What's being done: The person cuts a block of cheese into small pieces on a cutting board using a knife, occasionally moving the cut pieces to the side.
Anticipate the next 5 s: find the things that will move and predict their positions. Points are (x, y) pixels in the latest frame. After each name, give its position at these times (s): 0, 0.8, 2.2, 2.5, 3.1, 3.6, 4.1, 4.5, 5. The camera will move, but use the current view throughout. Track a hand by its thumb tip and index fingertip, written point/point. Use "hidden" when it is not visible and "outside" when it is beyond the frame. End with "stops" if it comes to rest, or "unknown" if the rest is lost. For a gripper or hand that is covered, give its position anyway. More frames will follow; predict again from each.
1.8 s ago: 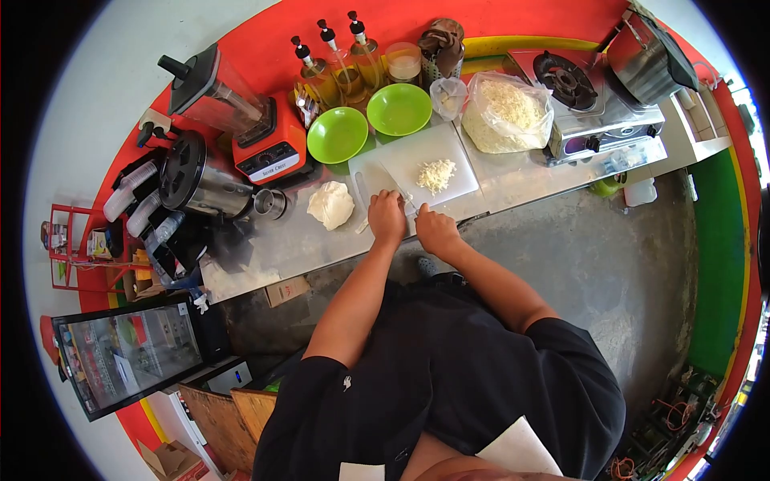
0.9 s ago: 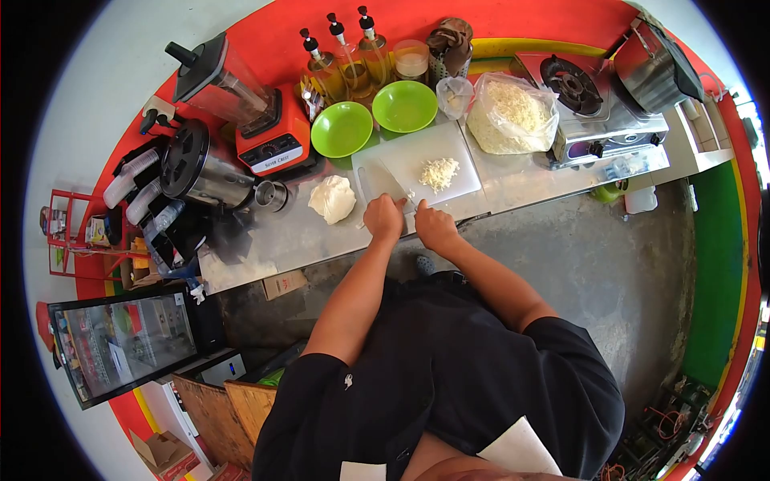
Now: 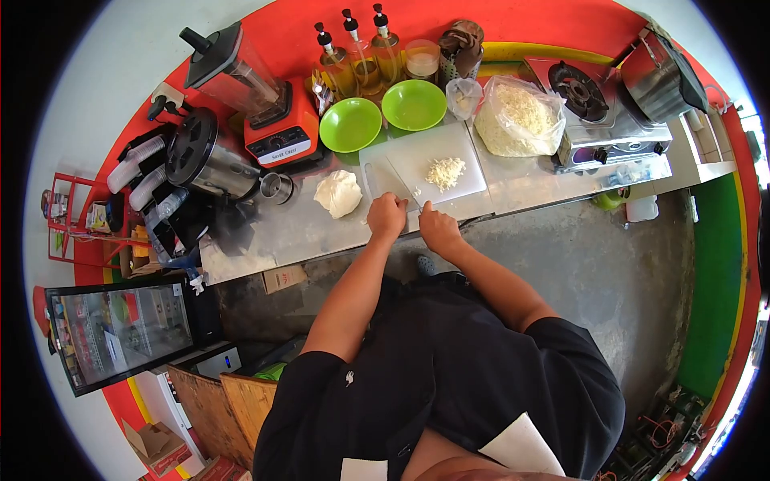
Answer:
kitchen knife: (408, 192) (405, 192) (400, 191) (399, 190) (396, 192) stops
left hand: (405, 201)/(397, 205) (405, 202)/(398, 206) (403, 202)/(398, 206) (400, 204)/(399, 206) (396, 209)/(399, 206) (391, 211)/(387, 199) (396, 212)/(398, 207) (396, 205)/(395, 205) (395, 203)/(394, 203)

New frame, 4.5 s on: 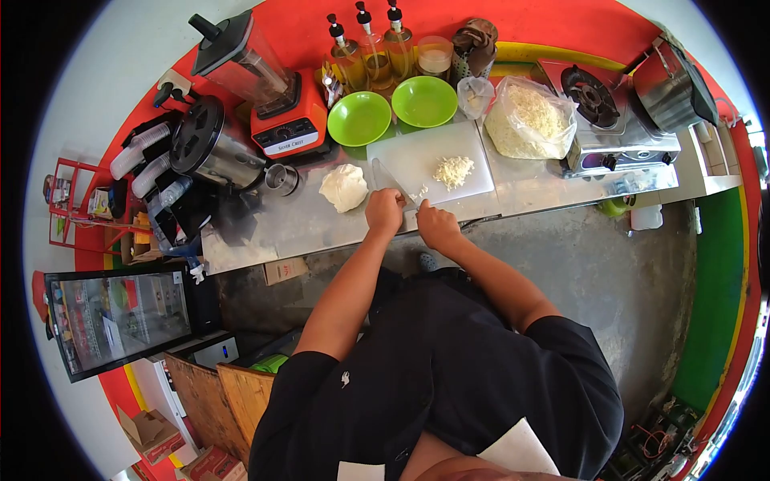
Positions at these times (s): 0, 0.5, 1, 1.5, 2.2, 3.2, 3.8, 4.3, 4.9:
kitchen knife: (401, 188) (398, 189) (398, 192) (399, 193) (395, 192) (431, 178) (439, 182) (424, 189) (418, 188)
thin strip of cheese: hidden hidden hidden hidden hidden (392, 193) (399, 193) (416, 193) (417, 193)
small batch of diced cheese: (421, 191) (421, 191) (421, 191) (421, 191) (421, 191) (441, 178) hidden hidden hidden
left hand: (402, 201)/(401, 201) (401, 200)/(400, 200) (401, 203)/(401, 204) (398, 202)/(399, 200) (397, 202)/(396, 200) (386, 203)/(383, 195) (393, 202)/(391, 193) (411, 202)/(417, 198) (409, 199)/(415, 198)
right hand: (418, 216)/(429, 214) (419, 218)/(427, 215) (419, 226)/(428, 222) (418, 221)/(426, 219) (415, 219)/(421, 216) (439, 206)/(451, 205) (448, 205)/(459, 205) (435, 214)/(447, 213) (436, 215)/(440, 212)

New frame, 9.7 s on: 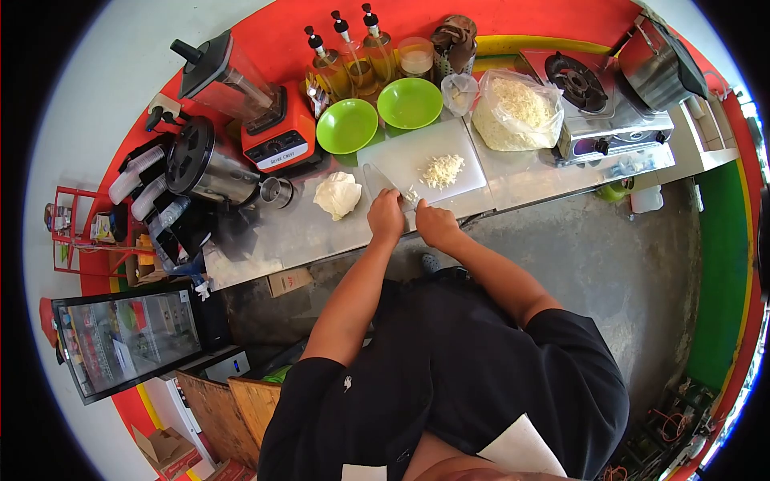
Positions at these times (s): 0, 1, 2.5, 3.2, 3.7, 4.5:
left hand: (399, 199)/(399, 200) (399, 201)/(398, 203) (398, 206)/(398, 208) (396, 207)/(395, 205) (393, 206)/(394, 208) (393, 213)/(394, 210)

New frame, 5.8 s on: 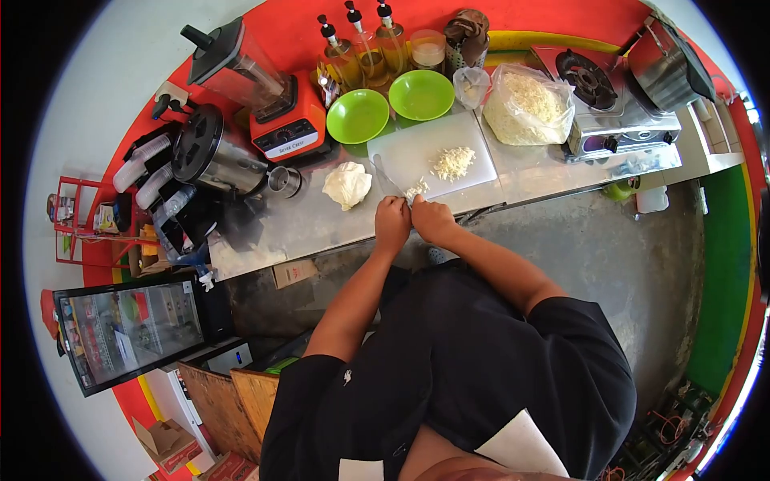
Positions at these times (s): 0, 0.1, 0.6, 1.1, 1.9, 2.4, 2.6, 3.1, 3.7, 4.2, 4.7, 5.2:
kitchen knife: (397, 186) (397, 187) (398, 189) (396, 188) (396, 189) (395, 187) (395, 188) (402, 192) (399, 208) (401, 202) (437, 193) (442, 181)
small batch of diced cheese: (416, 189) (416, 189) (416, 189) (416, 189) (416, 189) (416, 189) (416, 189) (416, 189) (416, 189) (416, 189) (442, 172) hidden
left hand: (406, 205)/(406, 203) (406, 205)/(405, 203) (403, 205)/(404, 201) (403, 204)/(403, 203) (400, 200)/(401, 200) (398, 197)/(399, 198) (398, 198)/(399, 197) (391, 202)/(391, 200) (390, 204)/(388, 201) (386, 206)/(384, 206) stops
right hand: (423, 219)/(424, 208) (423, 222)/(424, 212) (422, 219)/(423, 207) (422, 220)/(423, 209) (421, 219)/(423, 210) (422, 216)/(423, 208) (420, 214)/(423, 209) (426, 220)/(431, 212) (421, 239)/(428, 232) (418, 239)/(427, 231) (452, 224)/(461, 216) (458, 211)/(464, 201)

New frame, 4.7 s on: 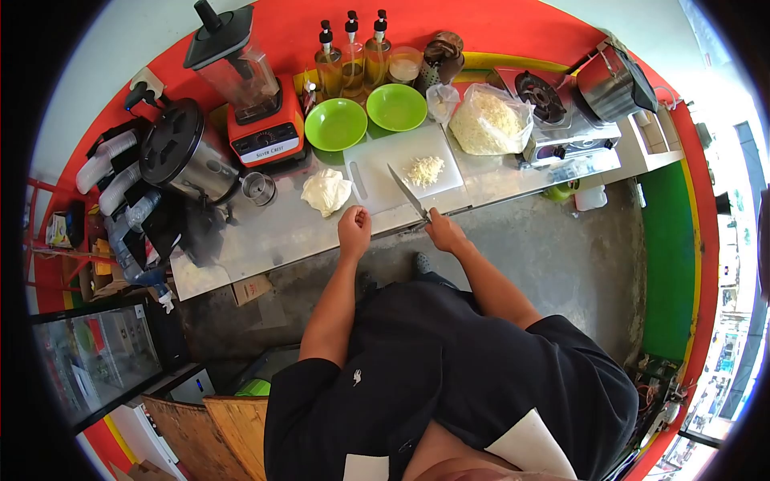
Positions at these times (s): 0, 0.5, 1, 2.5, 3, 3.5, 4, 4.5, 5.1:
kitchen knife: (413, 198) (417, 187) (362, 181) (398, 174) (399, 180) (400, 184) (394, 174) stops
left hand: (367, 214)/(366, 213) (367, 211)/(365, 211) (325, 194)/(307, 190) (387, 183)/(382, 173) (390, 182)/(387, 179) (392, 190)/(384, 174) stops
right hand: (428, 226)/(434, 218) (433, 214)/(437, 205) (389, 199)/(387, 190) (413, 192)/(419, 193) (413, 198)/(417, 198) (418, 202)/(420, 201) (411, 190)/(413, 190) (419, 196)/(420, 195) (411, 203)/(415, 196)

